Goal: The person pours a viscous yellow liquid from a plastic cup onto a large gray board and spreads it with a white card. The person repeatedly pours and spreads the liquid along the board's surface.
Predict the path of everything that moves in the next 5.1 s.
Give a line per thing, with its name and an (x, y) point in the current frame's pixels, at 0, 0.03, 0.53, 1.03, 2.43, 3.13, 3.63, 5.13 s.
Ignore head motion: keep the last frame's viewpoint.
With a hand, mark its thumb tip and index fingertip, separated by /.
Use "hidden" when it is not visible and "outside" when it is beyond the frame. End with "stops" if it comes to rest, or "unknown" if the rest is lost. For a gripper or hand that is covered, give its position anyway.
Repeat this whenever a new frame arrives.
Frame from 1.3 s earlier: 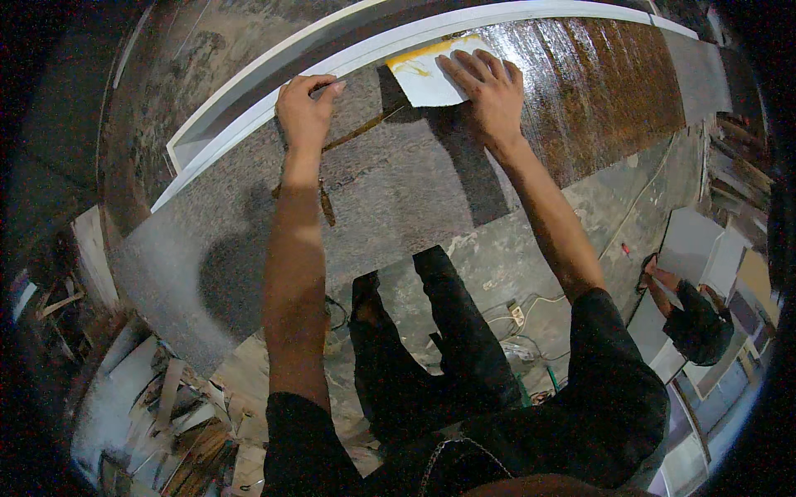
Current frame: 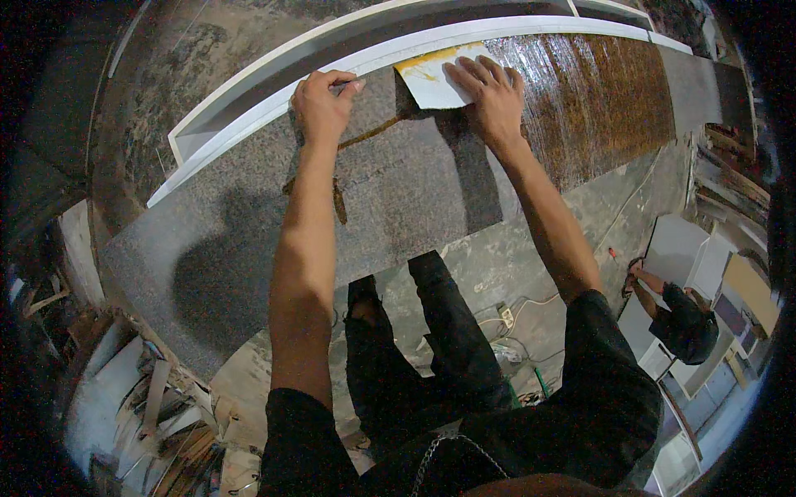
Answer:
white spreader card with yellow edge: (445, 76) (444, 74) (456, 163) (460, 68) (434, 106) (420, 128) (417, 82) (367, 112)
left hand: (362, 84)/(351, 78) (362, 84)/(351, 77) (359, 86)/(349, 80) (359, 83)/(347, 75) (318, 100)/(305, 92) (324, 103)/(312, 95) (323, 102)/(312, 95) (282, 126)/(273, 122)
right hand: (471, 92)/(449, 65) (471, 91)/(448, 63) (481, 174)/(454, 151) (481, 83)/(465, 59) (463, 121)/(441, 94) (446, 140)/(422, 116) (447, 96)/(422, 70) (407, 126)/(370, 97)

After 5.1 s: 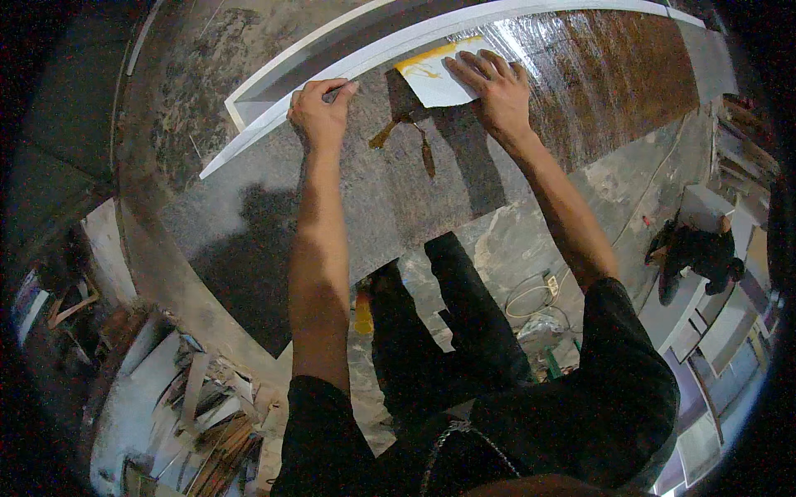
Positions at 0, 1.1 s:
white spreader card with yellow edge: (445, 72) (429, 67)
right hand: (482, 86)/(449, 58) (465, 77)/(431, 54)

